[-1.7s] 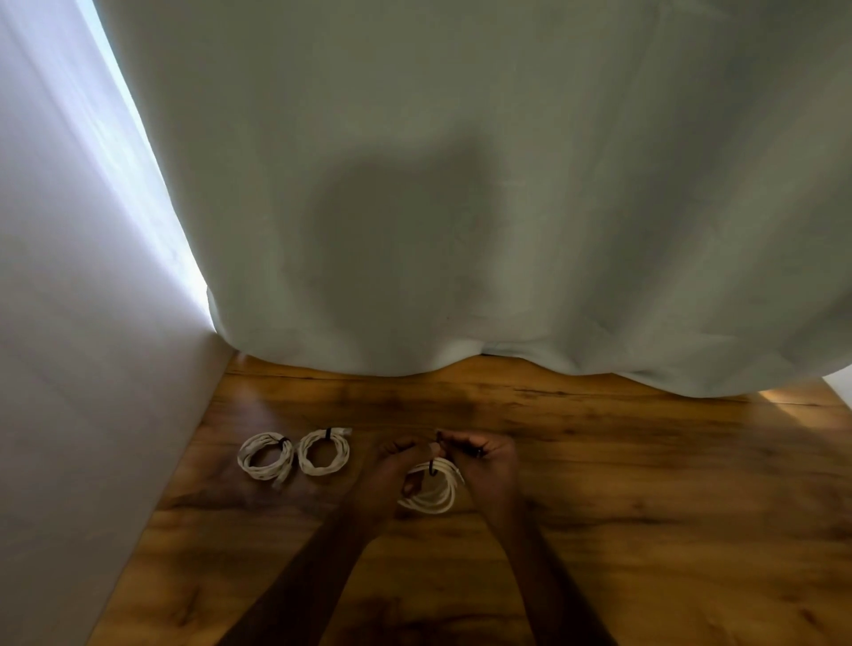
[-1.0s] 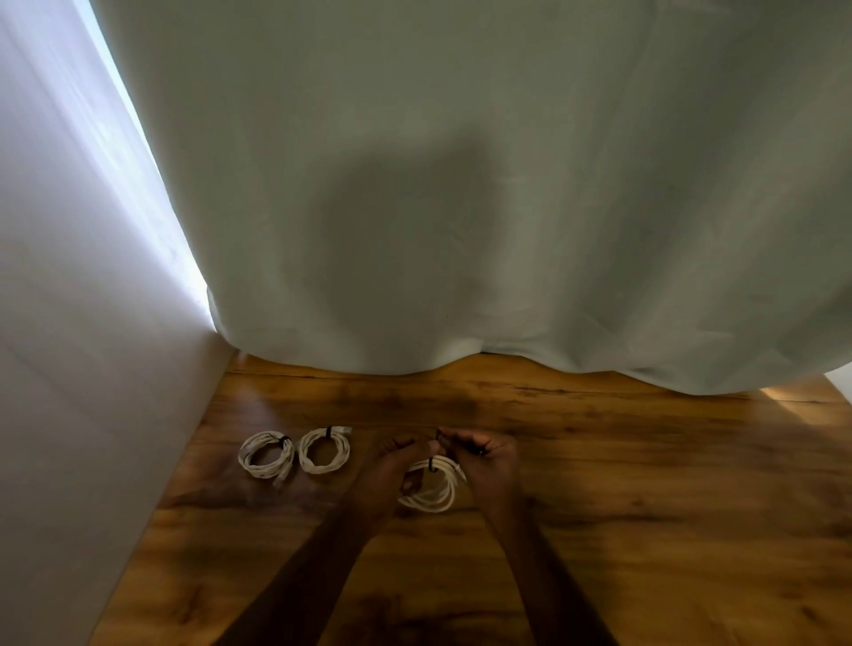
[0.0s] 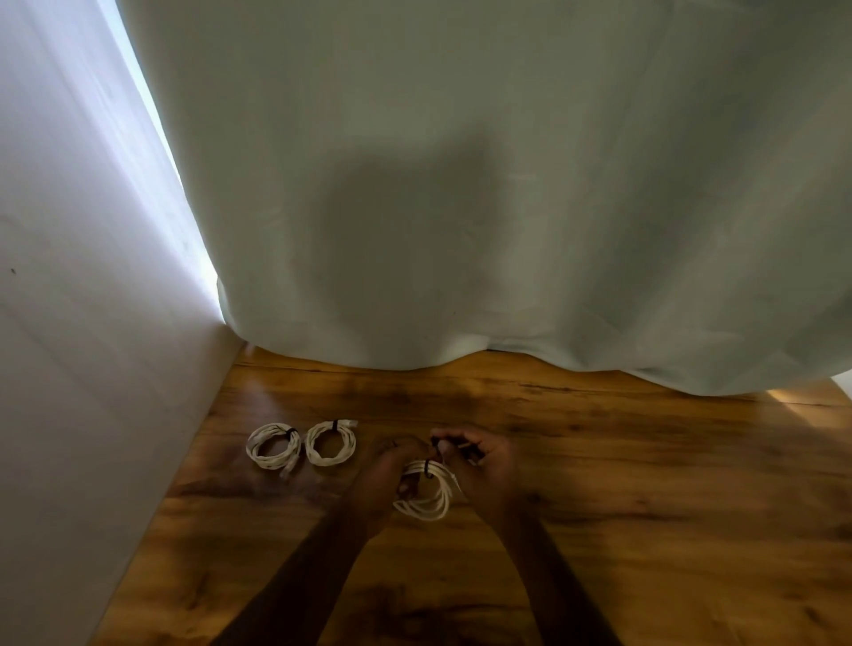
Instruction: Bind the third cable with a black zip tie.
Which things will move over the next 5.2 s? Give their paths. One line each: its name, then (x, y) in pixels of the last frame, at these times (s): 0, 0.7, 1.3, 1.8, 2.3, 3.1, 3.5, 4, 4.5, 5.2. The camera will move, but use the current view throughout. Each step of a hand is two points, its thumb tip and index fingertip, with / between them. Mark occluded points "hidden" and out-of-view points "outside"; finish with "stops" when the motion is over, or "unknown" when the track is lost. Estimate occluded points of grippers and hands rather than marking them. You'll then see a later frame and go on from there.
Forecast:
coiled white cable: (426, 490) (428, 491) (431, 482) (428, 479) (439, 469) (447, 465) (440, 457) (445, 457) (440, 454) (429, 458)
black zip tie: (429, 462) (435, 463) (445, 434) (432, 448) (449, 430) (463, 416) (461, 409) (465, 405) (459, 403) (447, 414)
left hand: (428, 451)/(437, 464) (434, 450)/(446, 464) (436, 440)/(442, 455) (433, 436)/(436, 454) (438, 423)/(448, 424) (457, 432)/(457, 443) (448, 430)/(452, 431) (453, 425)/(449, 420) (447, 433)/(456, 430) (451, 437)/(453, 428)
right hand: (441, 439)/(434, 430) (451, 428)/(445, 435) (465, 412)/(457, 416) (442, 430)/(436, 427) (457, 405)/(452, 414) (474, 395)/(467, 404) (459, 410)/(452, 413) (457, 417)/(451, 427) (458, 414)/(445, 426) (448, 424)/(441, 440)

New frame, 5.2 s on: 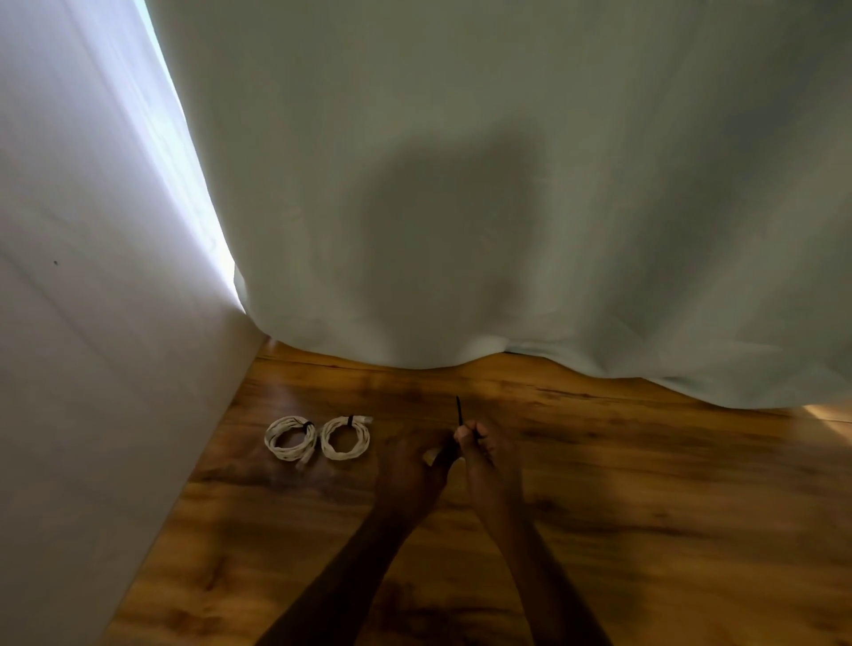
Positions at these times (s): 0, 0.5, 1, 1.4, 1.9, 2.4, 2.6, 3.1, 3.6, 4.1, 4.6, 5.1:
coiled white cable: (439, 458) (437, 458) (453, 470) (458, 474) (447, 461) (440, 462) (442, 454) (444, 450) (447, 449) (451, 459) (456, 483) (454, 492)
black zip tie: (459, 416) (461, 408) (470, 395) (476, 401) (466, 397) (447, 435) (444, 443) (440, 449) (443, 449) (450, 426) (467, 440) (460, 455)
left hand: (462, 438)/(464, 430) (455, 441)/(462, 440) (455, 432)/(460, 437) (462, 430)/(465, 434) (445, 413)/(448, 425) (433, 414)/(444, 417) (434, 411)/(445, 409) (442, 418)/(445, 405) (445, 412)/(453, 399) (451, 421)/(457, 408) (458, 443)/(466, 435) (453, 448)/(460, 453)
right hand: (460, 426)/(452, 442) (459, 420)/(450, 434) (469, 396)/(464, 408) (476, 398)/(467, 407) (464, 400)/(458, 406) (456, 438)/(446, 432) (450, 449)/(443, 447) (476, 422)/(471, 422) (483, 415)/(449, 414) (472, 427)/(450, 431) (480, 436)/(486, 420) (466, 441)/(466, 429)

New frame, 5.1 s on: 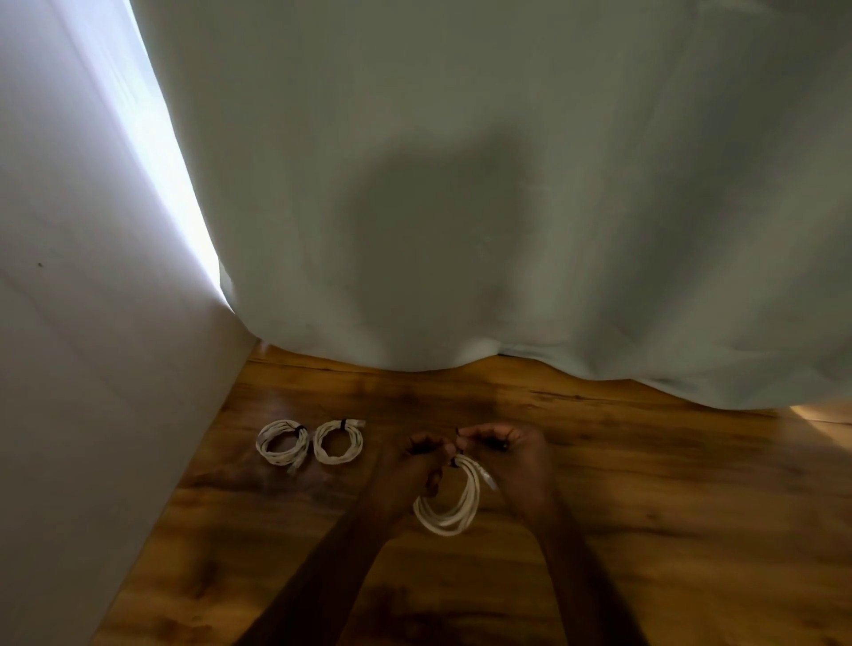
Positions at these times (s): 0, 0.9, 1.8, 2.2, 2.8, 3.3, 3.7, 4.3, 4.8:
coiled white cable: (449, 495) (451, 488) (449, 491) (454, 493) (461, 500) (457, 488) (457, 487) (449, 478) (455, 481)
black zip tie: (454, 458) (456, 447) (454, 448) (461, 449) (470, 457) (459, 443) (458, 441) (451, 428) (452, 436)
left hand: (447, 451)/(454, 456) (451, 458)/(455, 441) (451, 457)/(455, 451) (457, 455)/(465, 448) (468, 462)/(469, 443) (458, 452)/(452, 439) (458, 449)/(451, 437) (446, 438)/(442, 428) (441, 435)/(444, 437)
right hand: (460, 444)/(460, 432) (468, 440)/(463, 433) (470, 449)/(448, 448) (469, 445)/(456, 444) (472, 458)/(488, 429) (461, 439)/(473, 448) (462, 433)/(476, 444) (444, 453)/(443, 413) (451, 438)/(448, 440)

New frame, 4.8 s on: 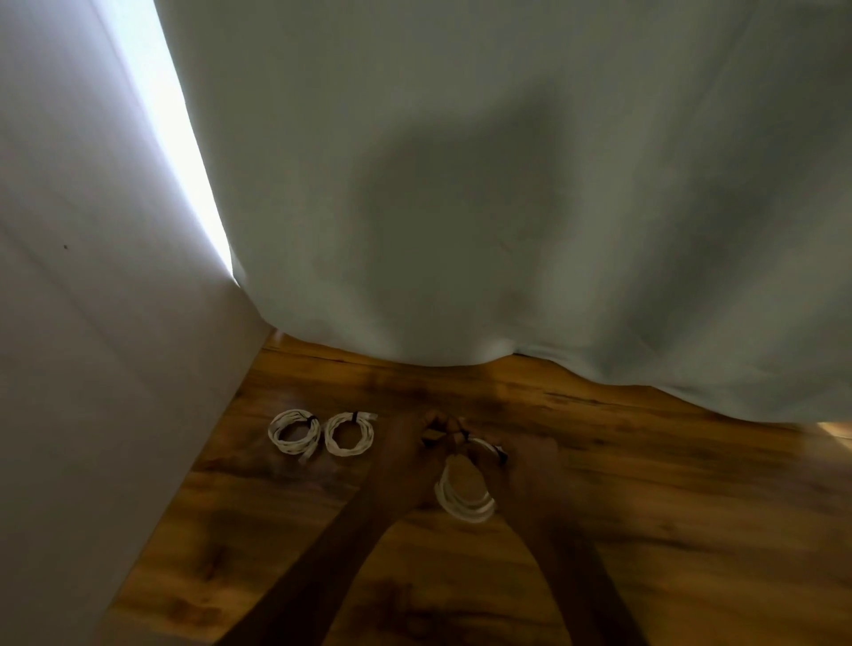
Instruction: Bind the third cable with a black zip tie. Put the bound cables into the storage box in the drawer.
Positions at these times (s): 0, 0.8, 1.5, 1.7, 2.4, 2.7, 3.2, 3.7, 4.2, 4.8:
coiled white cable: (467, 481) (465, 476) (429, 470) (404, 476) (373, 462) (369, 465) (371, 495) (460, 571) outside outside
coiled white cable: (294, 432) (294, 432) (294, 432) (294, 432) (290, 430) (303, 429) (289, 454) (386, 520) outside outside
black zip tie: (466, 436) (465, 433) (434, 429) (408, 440) (390, 439) (398, 448) (409, 477) (487, 531) outside outside
left hand: (455, 434)/(457, 436) (451, 429)/(456, 436) (399, 418)/(405, 426) (356, 446)/(356, 455) (288, 428)/(280, 449) (305, 433)/(292, 449) (287, 449)/(278, 454) (378, 513)/(372, 506) outside outside
right hand: (465, 438)/(461, 439) (464, 437)/(459, 414) (435, 443)/(436, 422) (409, 449)/(410, 432) (389, 444)/(395, 437) (390, 454)/(395, 455) (401, 481)/(406, 483) (477, 538)/(489, 540) outside outside

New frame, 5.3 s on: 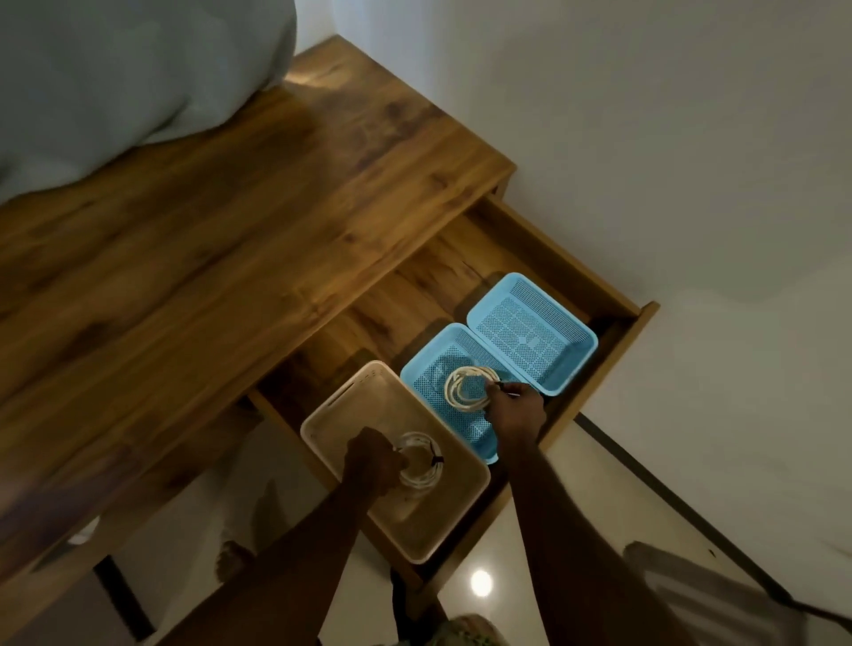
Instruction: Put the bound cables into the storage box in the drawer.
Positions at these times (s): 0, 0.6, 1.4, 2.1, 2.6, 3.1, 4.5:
coiled white cable: (470, 389) (466, 401) (472, 407) stops
left hand: (411, 465)/(393, 465) (422, 459)/(396, 458) (173, 358)/(180, 372) outside outside outside outside
right hand: (484, 380)/(493, 391) (482, 403)/(490, 412) (254, 338)/(251, 340) outside outside outside outside

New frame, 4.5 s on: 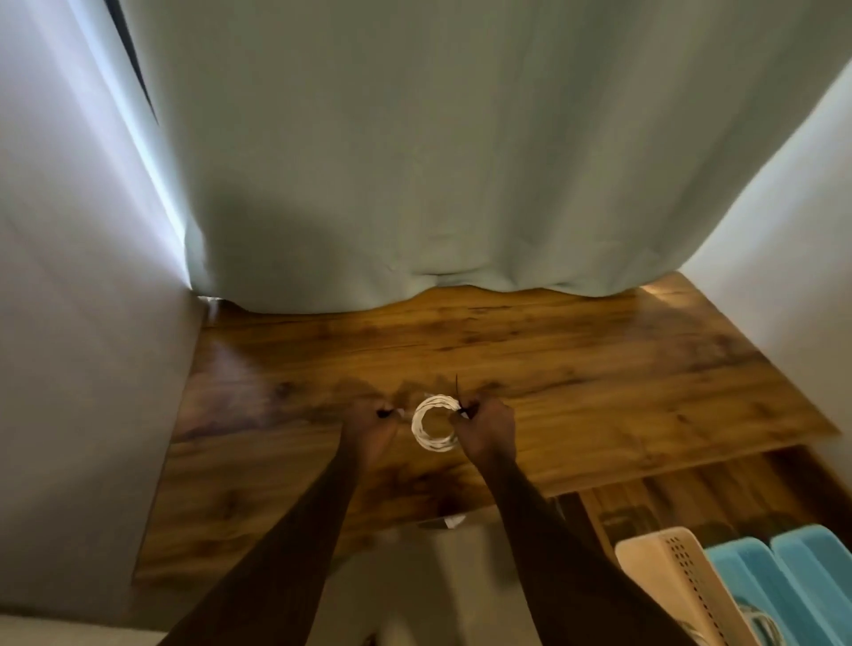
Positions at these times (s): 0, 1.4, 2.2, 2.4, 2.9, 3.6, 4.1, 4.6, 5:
coiled white cable: (438, 424) outside outside outside outside outside stops
wooden drawer: (719, 546) (719, 546) (719, 546) (719, 546) (719, 546) (732, 588) (713, 555) (673, 503) (659, 486)
left hand: (400, 414)/(398, 427) outside outside outside outside outside outside (768, 616)/(740, 553) (723, 559)/(702, 501)
right hand: (452, 415)/(456, 410) outside outside outside outside outside outside (799, 643)/(763, 564) (742, 557)/(727, 503)

